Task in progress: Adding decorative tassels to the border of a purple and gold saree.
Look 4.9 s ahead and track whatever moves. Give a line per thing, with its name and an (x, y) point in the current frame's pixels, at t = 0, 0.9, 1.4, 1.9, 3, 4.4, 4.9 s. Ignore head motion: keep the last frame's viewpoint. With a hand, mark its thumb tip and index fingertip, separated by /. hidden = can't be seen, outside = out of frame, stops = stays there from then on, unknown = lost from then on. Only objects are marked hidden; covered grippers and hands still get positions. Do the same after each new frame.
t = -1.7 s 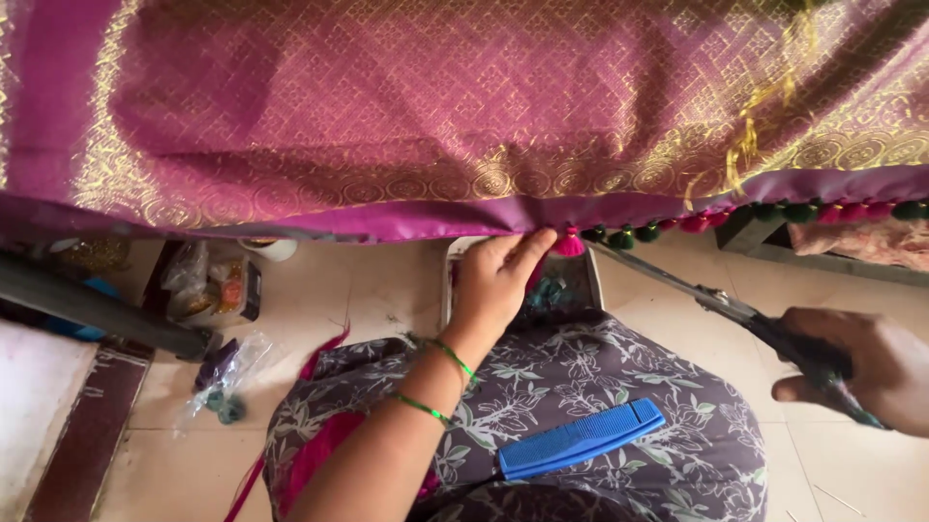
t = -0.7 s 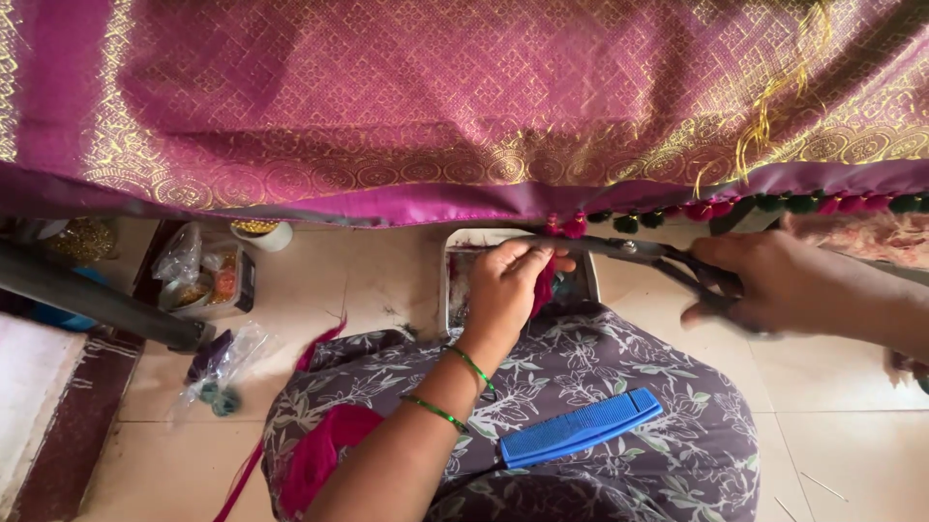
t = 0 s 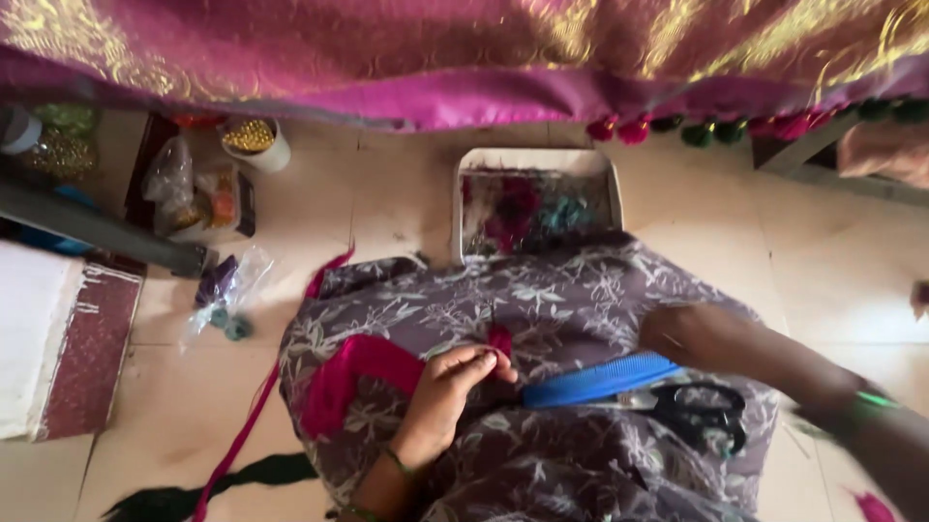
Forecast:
short bundle of pink silk thread: (498, 345) (633, 238) (601, 245) (582, 229) (630, 183) (598, 139) (686, 94)
left hand: (490, 356)/(505, 367) (647, 144)/(646, 148) (589, 143)/(581, 184) (585, 183)/(594, 175) (598, 159)/(610, 178) (574, 128)/(601, 137) (585, 164)/(594, 168)
right hand: (647, 348)/(637, 345) (647, 225)/(665, 186) (611, 210)/(611, 205) (611, 204)/(601, 199) (638, 145)/(661, 104) (739, 36)/(765, 29) outside

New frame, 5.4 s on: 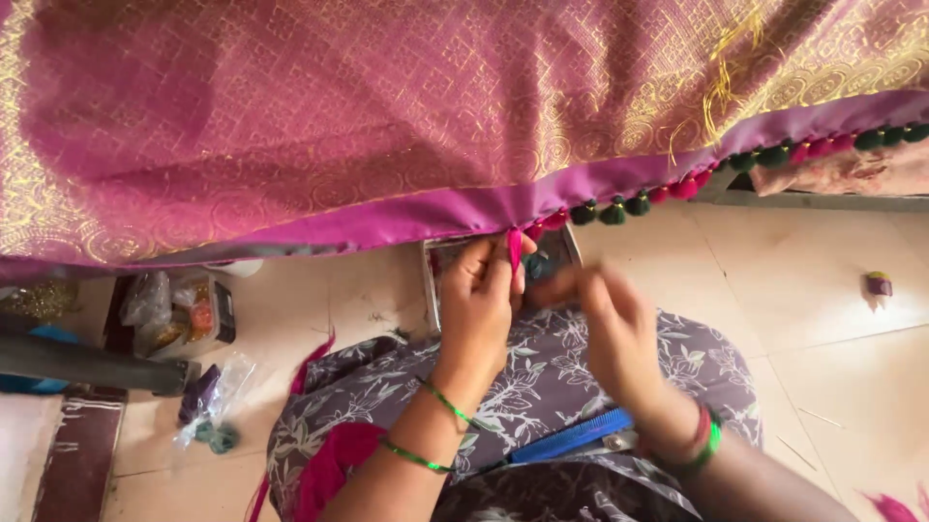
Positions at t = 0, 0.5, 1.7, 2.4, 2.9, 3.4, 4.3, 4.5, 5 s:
blue plastic comb: (581, 434) (581, 434) (605, 376) (633, 221) (607, 257) (613, 269) (600, 262) (594, 296) (537, 309)
short bundle of pink silk thread: (515, 251) (523, 264) (504, 240) (509, 254) (505, 234) (508, 256) (506, 244) stops
left hand: (510, 241)/(531, 250) (507, 231)/(513, 229) (514, 203)/(513, 221) (510, 204)/(520, 217) (511, 208)/(515, 216) (501, 207)/(510, 215) (506, 207)/(512, 216) stops
right hand: (585, 286)/(549, 283) (534, 237)/(514, 250) (586, 414)/(580, 364) (590, 228)/(556, 207) (565, 257)/(533, 236) (563, 273)/(539, 276) (574, 263)/(533, 255) (590, 342)/(579, 361) (548, 331)/(554, 295)

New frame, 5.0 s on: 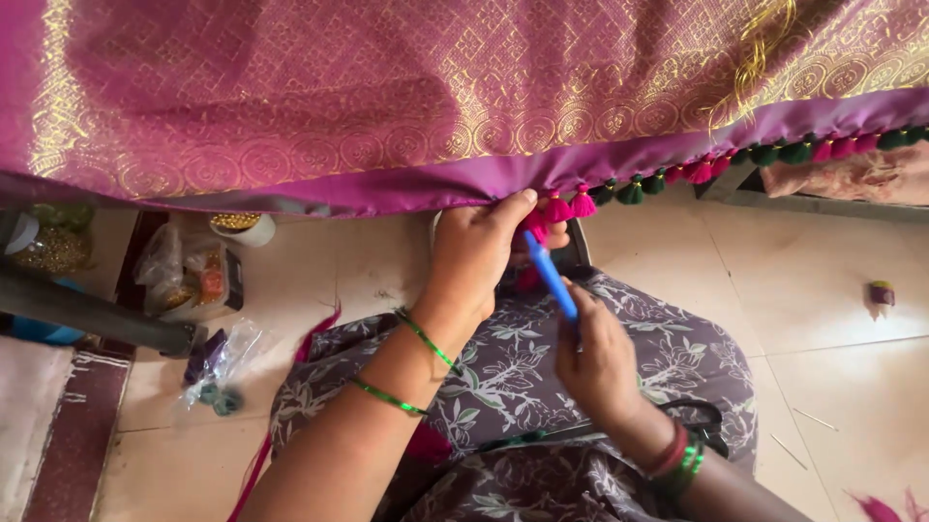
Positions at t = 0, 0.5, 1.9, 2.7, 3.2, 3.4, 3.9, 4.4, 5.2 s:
blue plastic comb: (560, 293) (565, 430) (571, 421) (571, 421) (571, 421) (571, 421) (571, 421) (571, 421) (651, 218)
short bundle of pink silk thread: (536, 228) (538, 229) (565, 254) (551, 263) (547, 227) (545, 230) (536, 217) (536, 230) (520, 209)
left hand: (531, 193)/(546, 199) (535, 213)/(549, 218) (549, 194)/(553, 196) (548, 221)/(567, 202) (533, 214)/(547, 212) (530, 211)/(538, 203) (538, 222)/(535, 219) (537, 184)/(535, 183) (533, 185)/(536, 190)
right hand: (561, 318)/(571, 283) (584, 445)/(568, 423) (579, 266)/(568, 297) (554, 307)/(544, 332) (554, 187)/(553, 196) (557, 199)/(547, 214) (545, 185)/(541, 182) (548, 245)/(554, 230) (637, 210)/(619, 206)

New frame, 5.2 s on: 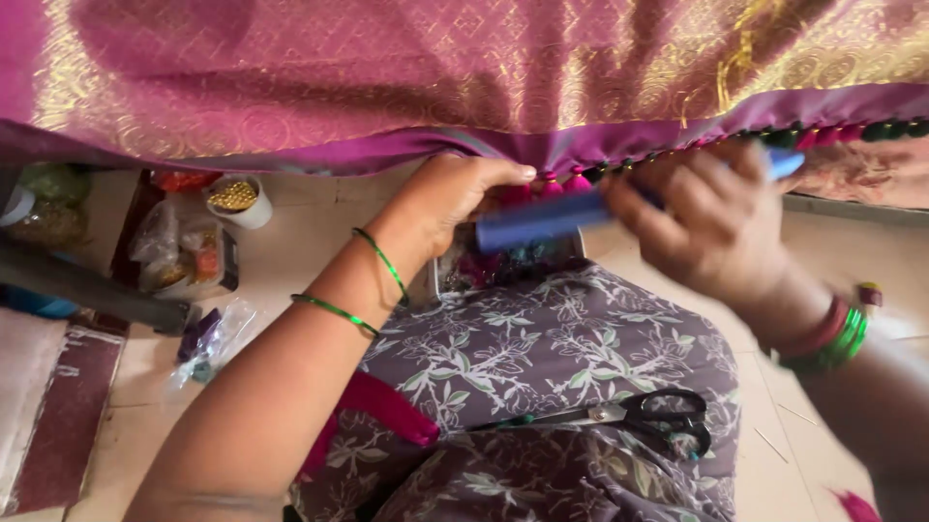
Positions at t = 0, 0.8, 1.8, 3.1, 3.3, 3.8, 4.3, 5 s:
blue plastic comb: (639, 200) (628, 223) (568, 402) stops
short bundle of pink silk thread: (512, 196) (517, 213) (518, 220) (535, 226) (537, 242) (538, 247) (536, 263) hidden
left hand: (525, 171)/(529, 177) (524, 169)/(533, 180) (518, 199)/(537, 206) (534, 207)/(518, 191) (535, 192)/(538, 197) (540, 216)/(533, 210) (526, 202)/(531, 220) (543, 186)/(542, 186)
right hand: (627, 195)/(609, 191) (602, 221)/(575, 217) (567, 374)/(545, 357) (545, 194)/(536, 202) (541, 209)/(529, 212) (553, 188)/(540, 195) (539, 214)/(522, 242) unknown

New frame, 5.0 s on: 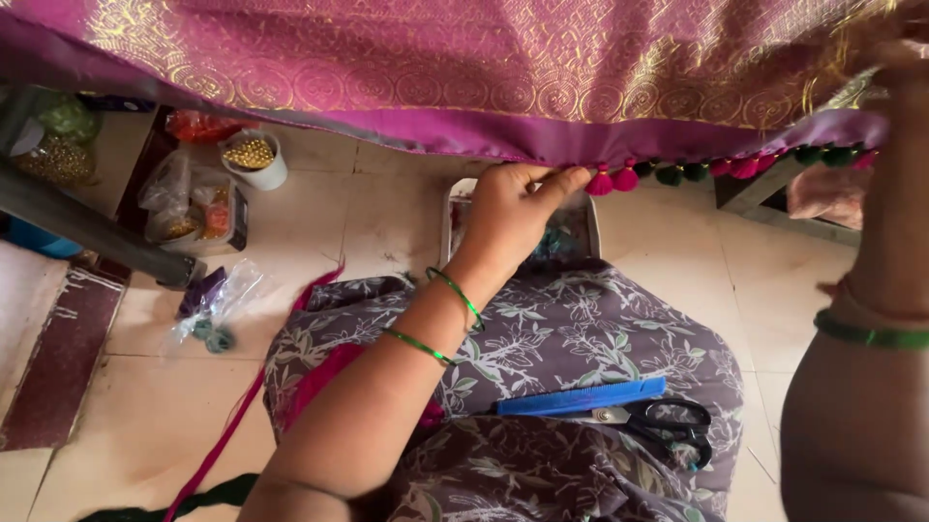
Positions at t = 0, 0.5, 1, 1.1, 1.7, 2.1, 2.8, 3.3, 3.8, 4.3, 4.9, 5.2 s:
short bundle of pink silk thread: hidden hidden (590, 213) (571, 213) (566, 238) (572, 210) (561, 209) (552, 205) (552, 188) stops
thin gold thread strand: hidden (835, 90) (602, 213) (614, 202) (593, 227) (581, 242) (618, 208) (601, 203) (583, 198) (567, 193) (559, 185) (555, 181)
left hand: (583, 175)/(580, 177) (572, 178)/(572, 175) (580, 176)/(591, 181) (568, 168)/(581, 173) (570, 198)/(581, 197) (576, 170)/(587, 174) (584, 181)/(575, 198) (566, 185)/(568, 194) (557, 177)/(554, 165) (547, 191)/(552, 185) (548, 183)/(553, 161) (543, 183)/(550, 180)

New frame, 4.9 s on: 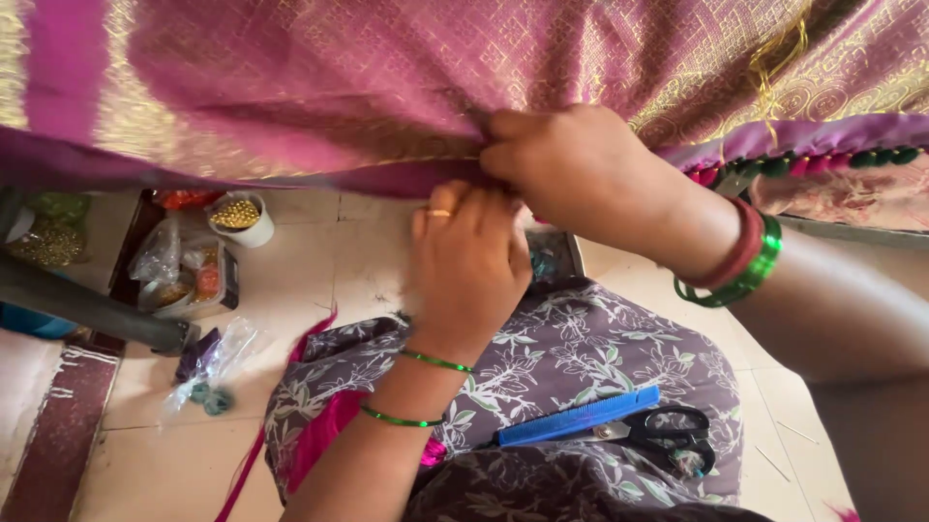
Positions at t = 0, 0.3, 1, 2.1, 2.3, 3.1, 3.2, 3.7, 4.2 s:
short bundle of pink silk thread: (502, 243) (502, 243) (502, 243) (554, 236) (534, 241) (544, 240) stops
thin gold thread strand: (526, 216) (521, 213) (509, 200) (525, 221) (534, 216) (552, 225) (561, 224) (544, 216) (555, 220)
left hand: (513, 218)/(515, 197) (511, 215)/(518, 212) (503, 210)/(504, 199) (503, 199)/(511, 221) (531, 222)/(520, 223) (548, 227)/(548, 216) (552, 231)/(549, 219) (535, 216)/(533, 219) (546, 225)/(546, 223)
right hand: (523, 176)/(509, 169) (532, 221)/(529, 201) (498, 178)/(496, 171) (549, 207)/(542, 207) (552, 210)/(545, 209) (569, 229)/(568, 219) (576, 226)/(571, 219) (557, 211)/(547, 175) (569, 223)/(567, 202)

